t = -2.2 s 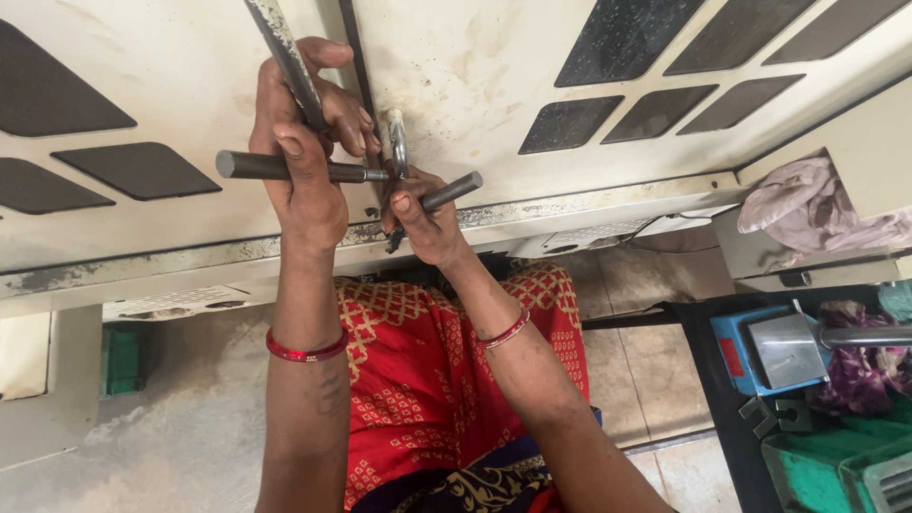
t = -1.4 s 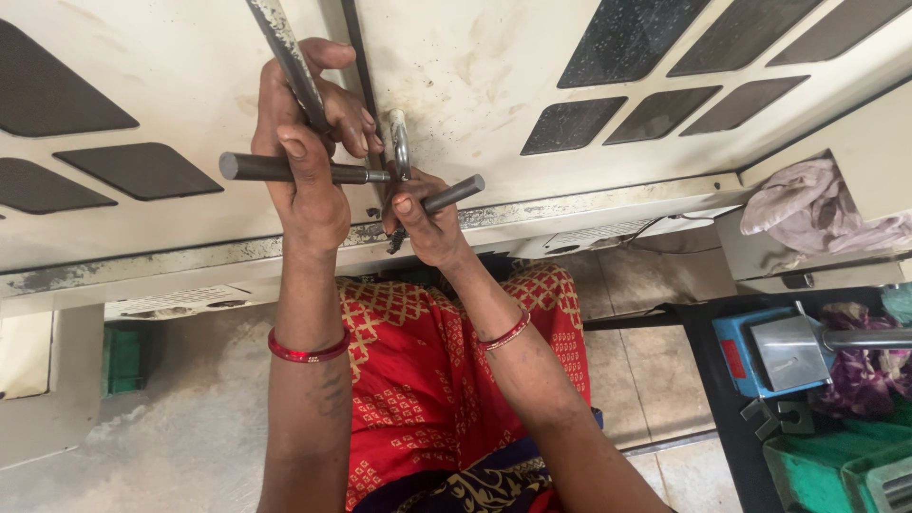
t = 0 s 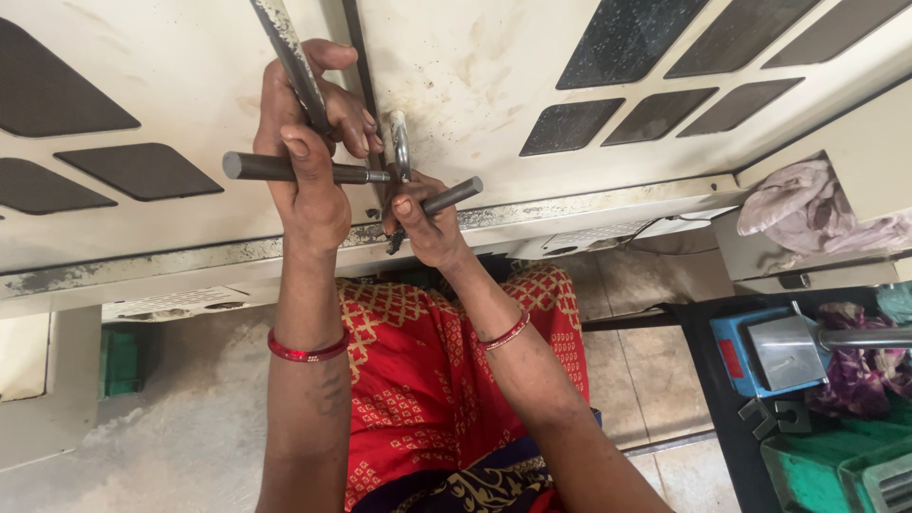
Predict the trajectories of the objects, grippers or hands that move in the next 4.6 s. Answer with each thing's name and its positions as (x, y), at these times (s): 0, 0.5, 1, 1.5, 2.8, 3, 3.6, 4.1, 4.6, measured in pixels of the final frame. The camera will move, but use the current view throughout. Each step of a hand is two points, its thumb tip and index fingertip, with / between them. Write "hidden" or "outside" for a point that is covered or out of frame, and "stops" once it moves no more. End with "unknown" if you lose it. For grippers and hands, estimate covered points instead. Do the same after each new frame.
steel shaft with stepped end: (436, 202) (437, 203) (446, 196) (419, 172) (427, 170) (427, 173) (430, 181) (429, 186) (424, 186)
left hand: (290, 151)/(342, 67) (289, 149)/(343, 68) (298, 148)/(346, 70) (292, 132)/(347, 74) (214, 152)/(351, 71) (219, 148)/(357, 76) (236, 162)/(360, 87) (237, 160)/(355, 77) (229, 171)/(347, 77)
right hand: (402, 202)/(391, 227) (404, 203)/(393, 227) (454, 173)/(428, 204) (402, 162)/(367, 176) (440, 154)/(401, 182) (442, 161)/(406, 189) (436, 172)/(410, 204) (431, 178)/(407, 206) (429, 185)/(404, 210)

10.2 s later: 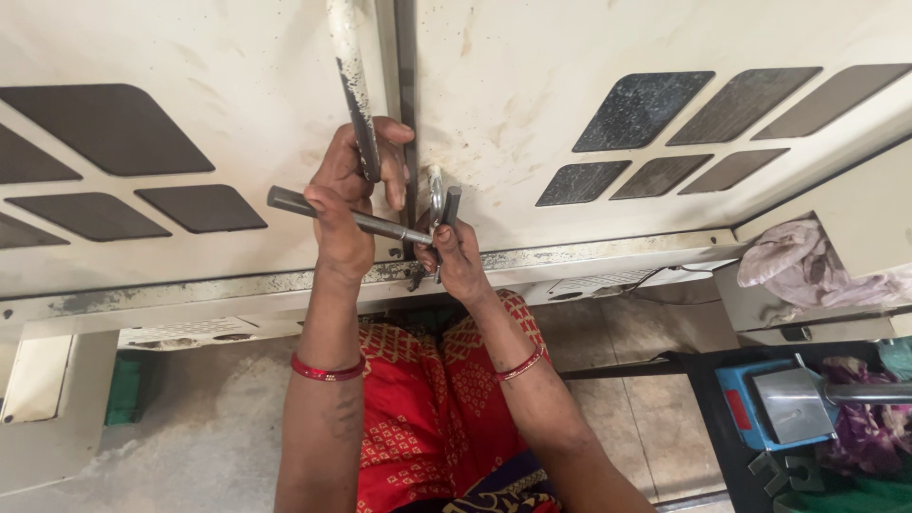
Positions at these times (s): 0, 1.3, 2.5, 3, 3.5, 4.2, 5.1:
steel shaft with stepped end: (351, 218) (251, 224) (165, 231) (165, 232) stops
cream sliding machine door with windows and long handle: (232, 154) (123, 157) (40, 164) stops
left hand: (296, 198)/(398, 138) (168, 202)/(279, 153) (68, 220)/(187, 170) (66, 219)/(189, 166) (72, 219)/(188, 162) (63, 228)/(186, 158) (68, 232)/(186, 159)

